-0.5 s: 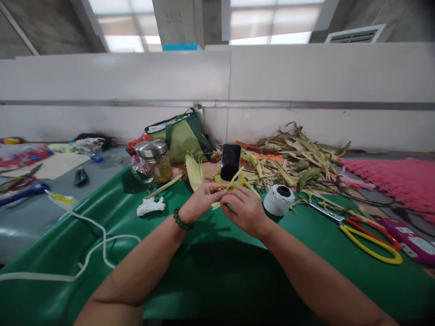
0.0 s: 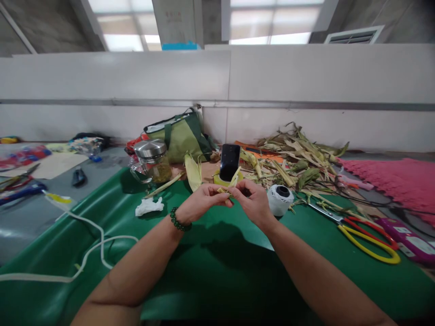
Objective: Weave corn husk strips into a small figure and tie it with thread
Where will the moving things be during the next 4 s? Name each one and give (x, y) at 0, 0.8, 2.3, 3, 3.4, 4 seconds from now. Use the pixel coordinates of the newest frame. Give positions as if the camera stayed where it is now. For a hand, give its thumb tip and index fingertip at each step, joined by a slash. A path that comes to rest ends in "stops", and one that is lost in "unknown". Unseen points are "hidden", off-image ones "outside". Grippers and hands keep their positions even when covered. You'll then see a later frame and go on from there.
left hand: (234, 196)/(234, 199) (231, 196)/(230, 205) (233, 192)/(226, 204) (235, 194)/(234, 198) (236, 200)/(231, 202) (231, 207)/(232, 206)
right hand: (229, 186)/(237, 196) (228, 191)/(232, 198) (228, 194)/(228, 197) (233, 190)/(233, 195) (233, 196)/(232, 202) (227, 196)/(227, 204)

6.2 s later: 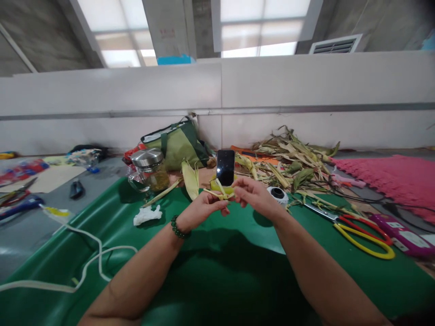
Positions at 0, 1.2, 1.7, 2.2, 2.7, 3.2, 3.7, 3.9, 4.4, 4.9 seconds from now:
woven corn husk strips: (225, 196) (230, 198) (236, 199) (229, 195) (223, 195) (226, 205) (230, 216) (232, 209) (224, 195) (220, 193)
left hand: (233, 204)/(228, 212) (237, 207)/(226, 199) (237, 214)/(230, 183) (234, 200)/(238, 202) (234, 202)/(231, 203) (234, 205)/(229, 214) (239, 219)/(235, 224) (241, 210)/(233, 222) (227, 191)/(227, 197) (222, 184)/(221, 193)
right hand: (231, 187)/(234, 191) (224, 209)/(231, 209) (228, 208)/(235, 204) (224, 199)/(224, 200) (223, 192)/(232, 200) (226, 192)/(227, 191) (222, 202)/(228, 209) (230, 188)/(229, 192) (231, 190)/(242, 202) (227, 199)/(239, 209)

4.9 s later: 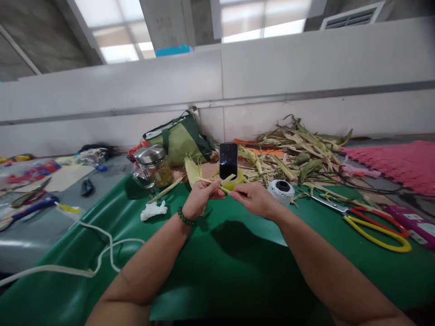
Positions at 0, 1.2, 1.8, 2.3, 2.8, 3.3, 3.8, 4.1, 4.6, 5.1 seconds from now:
woven corn husk strips: (223, 187) (228, 193) (228, 196) (229, 195) (224, 190) (226, 186) (228, 189) (229, 192) (227, 193) (222, 186)
left hand: (225, 178)/(223, 188) (233, 190)/(236, 197) (236, 194)/(230, 206) (237, 197)/(230, 207) (225, 183)/(228, 181) (229, 183)/(229, 191) (236, 194)/(234, 202) (233, 196)/(228, 207) (233, 192)/(234, 200) (226, 181)/(230, 190)
right hand: (230, 194)/(242, 203) (234, 183)/(235, 189) (235, 184)/(237, 175) (232, 184)/(237, 177) (222, 196)/(227, 203) (223, 194)/(226, 203) (229, 185)/(235, 196) (233, 180)/(239, 194) (232, 180)/(239, 192) (227, 188)/(236, 202)

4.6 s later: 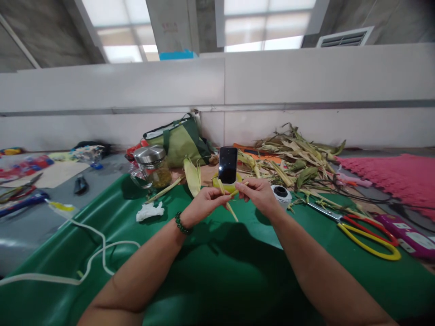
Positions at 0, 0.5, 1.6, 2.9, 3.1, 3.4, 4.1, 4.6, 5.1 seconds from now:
woven corn husk strips: (227, 196) (222, 189) (218, 199) (224, 189) (223, 192) (226, 197) (223, 198) (219, 206) (229, 179)
left hand: (234, 195)/(233, 203) (227, 184)/(229, 193) (225, 201)/(220, 207) (230, 193)/(231, 189) (229, 194)/(230, 195) (229, 202)/(227, 211) (230, 200)/(231, 207) (225, 207)/(223, 214) (212, 175)/(223, 186)
right hand: (233, 184)/(239, 196) (227, 191)/(235, 206) (228, 212)/(241, 220) (228, 190)/(231, 183) (229, 196)/(226, 192) (229, 203)/(237, 211) (231, 199)/(238, 211) (229, 204)/(241, 214) (237, 184)/(236, 194)

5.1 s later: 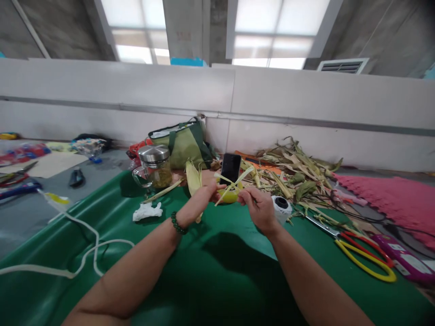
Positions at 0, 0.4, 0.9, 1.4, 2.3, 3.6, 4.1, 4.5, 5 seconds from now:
woven corn husk strips: (233, 185) (228, 194) (228, 195) (219, 192) (226, 199) (223, 197) (222, 193) (222, 202) (226, 194)
left hand: (216, 179)/(226, 192) (230, 195)/(233, 190) (232, 197)/(228, 203) (221, 194)/(225, 195) (226, 198)/(231, 200) (230, 195)/(231, 203) (229, 190)/(231, 191) unknown
right hand: (240, 191)/(239, 200) (229, 199)/(228, 207) (225, 205)/(229, 215) (246, 186)/(237, 189) (226, 206)/(222, 208) (253, 180)/(252, 184) (211, 214)/(219, 227) (228, 205)/(230, 214) (228, 200)/(223, 204)

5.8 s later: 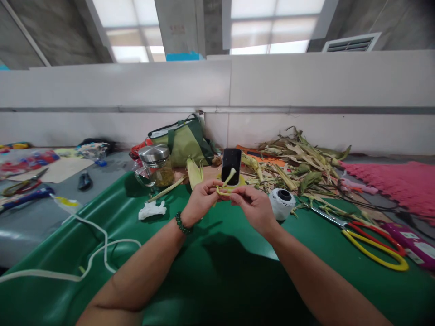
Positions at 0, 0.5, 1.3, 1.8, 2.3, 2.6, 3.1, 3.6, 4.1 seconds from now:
left hand: (229, 191)/(229, 185) (232, 192)/(235, 183) (234, 194)/(239, 188) (236, 196)/(239, 194) (229, 194)/(232, 191) (235, 199)/(233, 206) (236, 194)/(235, 202) (239, 200)/(235, 206) (234, 203)/(236, 203)

